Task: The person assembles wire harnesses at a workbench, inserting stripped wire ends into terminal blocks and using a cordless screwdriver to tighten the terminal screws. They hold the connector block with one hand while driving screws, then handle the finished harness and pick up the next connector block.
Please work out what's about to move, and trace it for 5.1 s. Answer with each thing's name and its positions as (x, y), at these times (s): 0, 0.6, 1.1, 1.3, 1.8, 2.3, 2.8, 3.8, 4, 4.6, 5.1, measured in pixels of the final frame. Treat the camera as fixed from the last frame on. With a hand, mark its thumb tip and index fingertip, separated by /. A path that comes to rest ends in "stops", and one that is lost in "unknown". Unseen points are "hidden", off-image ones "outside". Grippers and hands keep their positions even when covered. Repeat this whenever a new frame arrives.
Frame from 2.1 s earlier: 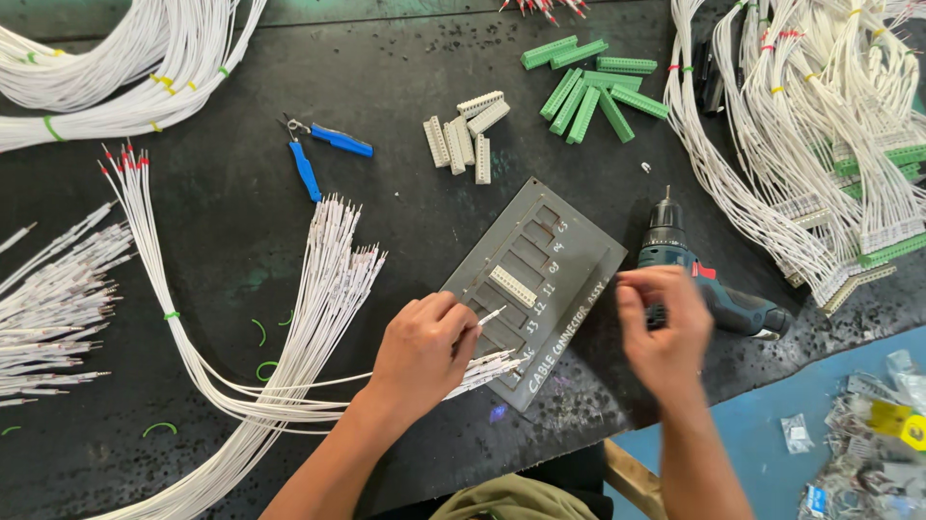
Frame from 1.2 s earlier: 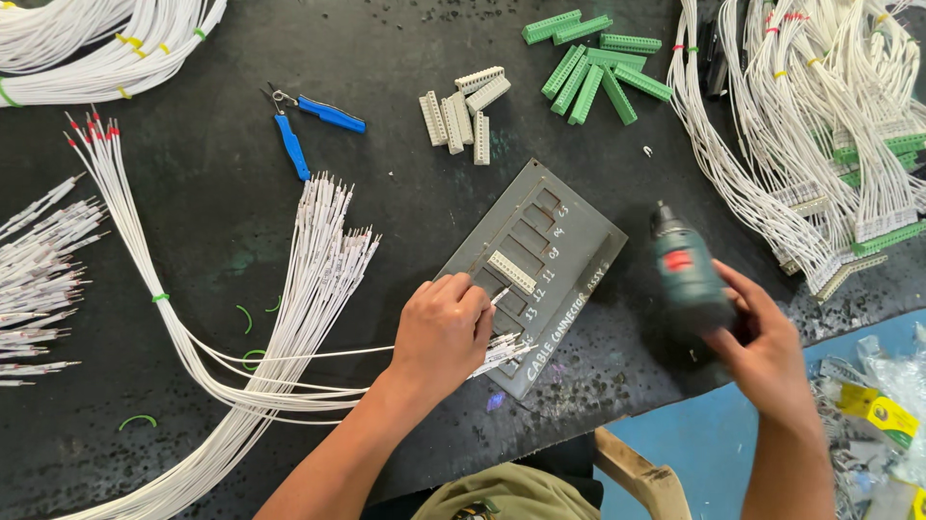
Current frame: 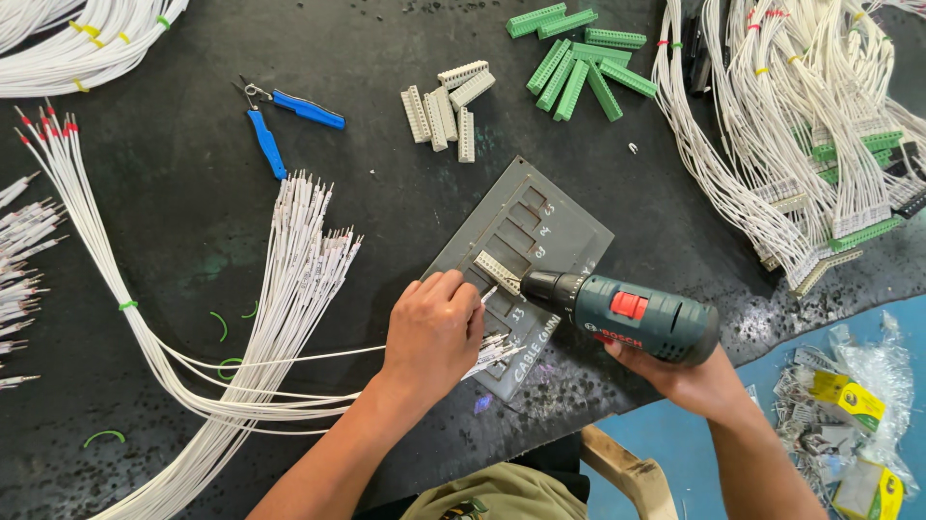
teal cordless screwdriver: (634, 315) (626, 308) (608, 338) (605, 320) (592, 284) (597, 276) (629, 313) (631, 301) stops
white wire bundle with red ferrules and green tie: (168, 373) (168, 371) (167, 369) (167, 370) (170, 358) (176, 371) (183, 386) (185, 377) (186, 377) (236, 378) (232, 375)
left hand: (477, 307)/(467, 314) (479, 304)/(471, 309) (478, 305)/(472, 308) (478, 305)/(471, 310) (479, 301)/(471, 305) (484, 308)/(472, 310) (477, 346)/(473, 338) (460, 325)/(456, 325) (465, 326)/(462, 327) (513, 352)/(505, 355) (489, 324)/(479, 333)
right hand: (615, 351)/(612, 329) (624, 349)/(612, 313) (632, 384)/(593, 285) (636, 363)/(604, 296) (642, 312)/(614, 269) (629, 312)/(625, 281) (613, 345)/(607, 321) (616, 338)/(608, 300) stops

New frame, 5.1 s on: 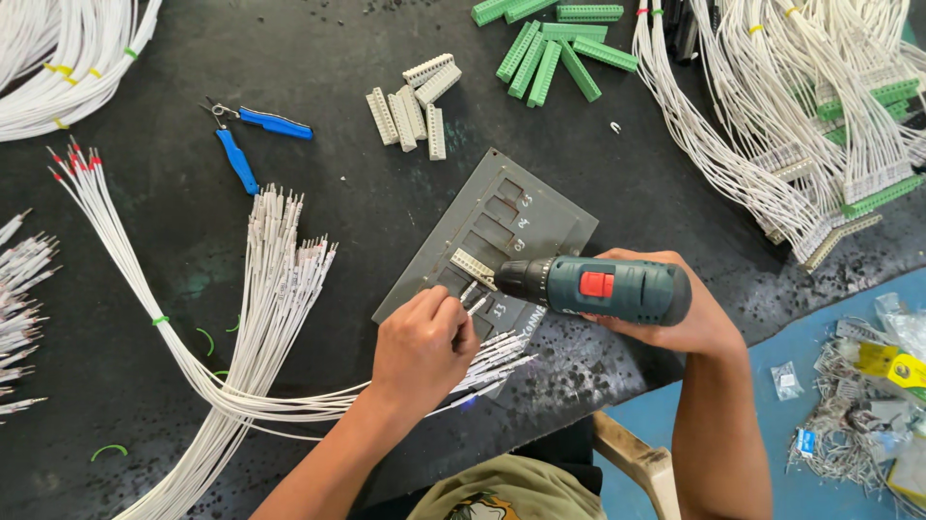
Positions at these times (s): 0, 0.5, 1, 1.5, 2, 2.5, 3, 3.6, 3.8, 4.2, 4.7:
teal cordless screwdriver: (600, 289) (602, 289) (601, 303) (622, 297) (594, 292) (567, 286) (621, 286) stops
left hand: (465, 319)/(453, 329) (466, 314)/(452, 324) (466, 316)/(462, 314) (464, 318)/(463, 307) (466, 310)/(465, 299) (469, 310)/(466, 299) (477, 356)/(466, 354) (481, 346)/(469, 348) (479, 335)/(470, 330) (455, 314)/(449, 315) (446, 310)/(438, 316)
right hand: (594, 323)/(584, 288) (593, 322)/(584, 287) (590, 335)/(590, 315) (613, 342)/(607, 316) (622, 317)/(603, 276) (613, 313)/(588, 267) (613, 327)/(603, 306) (605, 325)/(601, 293) (606, 325)/(599, 290) stops

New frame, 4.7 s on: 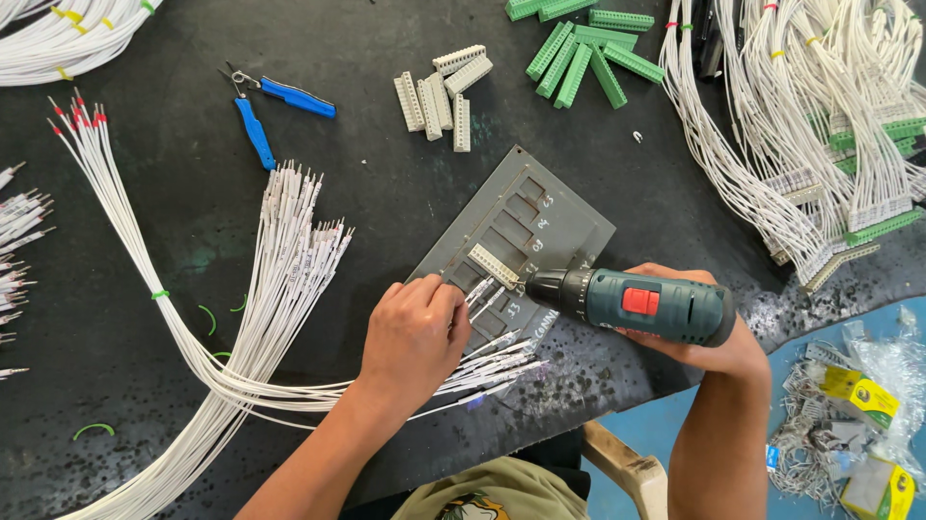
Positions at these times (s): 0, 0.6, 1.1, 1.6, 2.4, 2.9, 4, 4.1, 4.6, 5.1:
teal cordless screwdriver: (639, 303) (642, 306) (643, 306) (639, 302) (602, 281) (571, 273) (626, 278) stops
right hand: (621, 334)/(615, 295) (624, 336)/(617, 296) (625, 339)/(618, 303) (620, 345)/(622, 318) (610, 325)/(600, 292) (621, 304)/(600, 267) (613, 315)/(613, 278) stops

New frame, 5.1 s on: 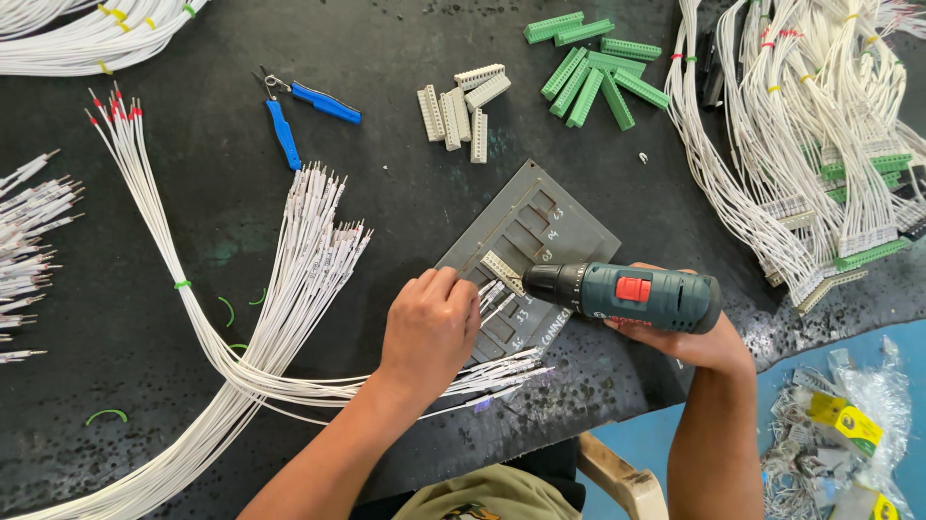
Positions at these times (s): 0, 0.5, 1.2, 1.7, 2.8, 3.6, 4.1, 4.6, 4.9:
teal cordless screwdriver: (631, 293) (628, 304) (626, 297) (598, 283) (624, 298) (620, 295) (622, 296) (623, 299) (621, 307)
left hand: (474, 303)/(467, 306) (473, 304)/(471, 304) (472, 300)/(471, 299) (474, 294)/(473, 290) (508, 372)/(500, 364) (490, 322)/(480, 328) (487, 317)/(476, 323) (490, 315)/(478, 326) (489, 320)/(480, 331)
right hand: (615, 329)/(616, 293) (610, 343)/(610, 319) (611, 343)/(608, 313) (633, 317)/(607, 273) (608, 335)/(604, 312) (606, 333)/(607, 298) (608, 334)/(609, 301) (607, 334)/(607, 307) (608, 340)/(603, 316)

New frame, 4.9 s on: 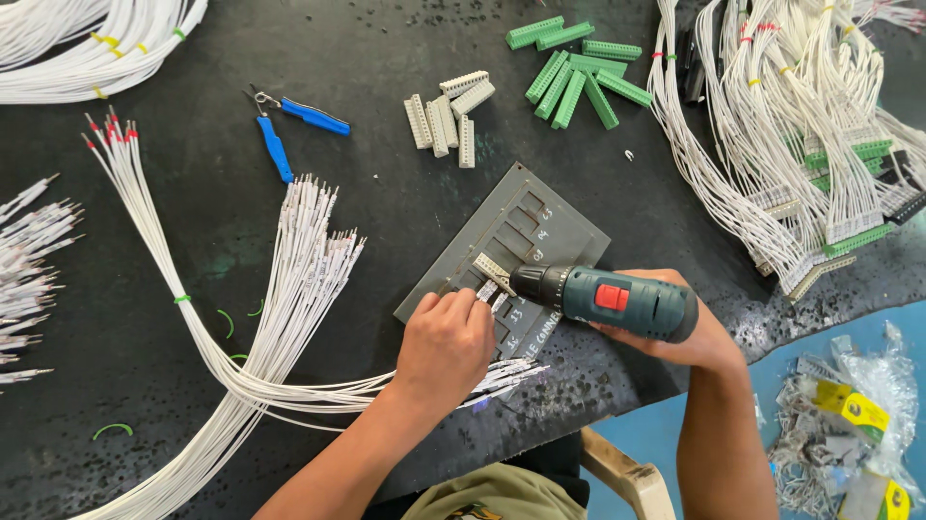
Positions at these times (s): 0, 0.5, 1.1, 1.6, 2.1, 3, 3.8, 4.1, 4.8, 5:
teal cordless screwdriver: (613, 300) (626, 298) (625, 300) (587, 290) (619, 291) (629, 303) (629, 309) stops
left hand: (485, 320)/(477, 331) (486, 314)/(477, 324) (489, 312)/(478, 323) (490, 307)/(479, 321) (500, 368)/(490, 364) (497, 377)/(490, 369) (482, 339)/(476, 340) (465, 303)/(455, 311) (468, 297)/(456, 307) (472, 298)/(460, 306)
right hand: (602, 334)/(596, 311) (610, 339)/(610, 312) (623, 342)/(613, 316) (626, 317)/(603, 269) (632, 328)/(616, 302) (617, 338)/(614, 311) (626, 342)/(613, 308) stops

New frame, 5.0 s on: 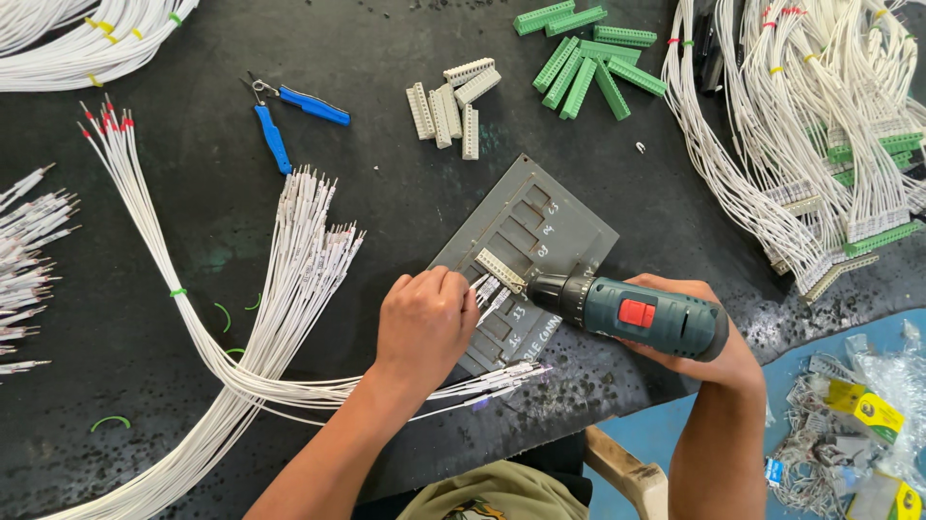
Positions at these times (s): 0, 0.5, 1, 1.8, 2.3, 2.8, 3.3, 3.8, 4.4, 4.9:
teal cordless screwdriver: (637, 315) (645, 300) (615, 284) (608, 276) (570, 260) (584, 270) (603, 284) (604, 287) (609, 289) (616, 290)
left hand: (471, 295)/(459, 303) (471, 290)/(461, 296) (471, 287)/(460, 295) (470, 286)/(459, 294) (472, 286)/(460, 298) (479, 312)/(470, 311) (501, 377)/(498, 366) (486, 347)/(480, 345) (459, 306)/(452, 309) (451, 291)/(440, 298)
right hand: (628, 345)/(620, 307) (624, 344)/(620, 313) (603, 329)/(601, 306) (608, 319)/(599, 291) (623, 289)/(600, 249) (614, 307)/(603, 275) (595, 324)/(594, 296) (594, 325)/(593, 299) (595, 326)/(597, 299) (604, 328)/(608, 289)

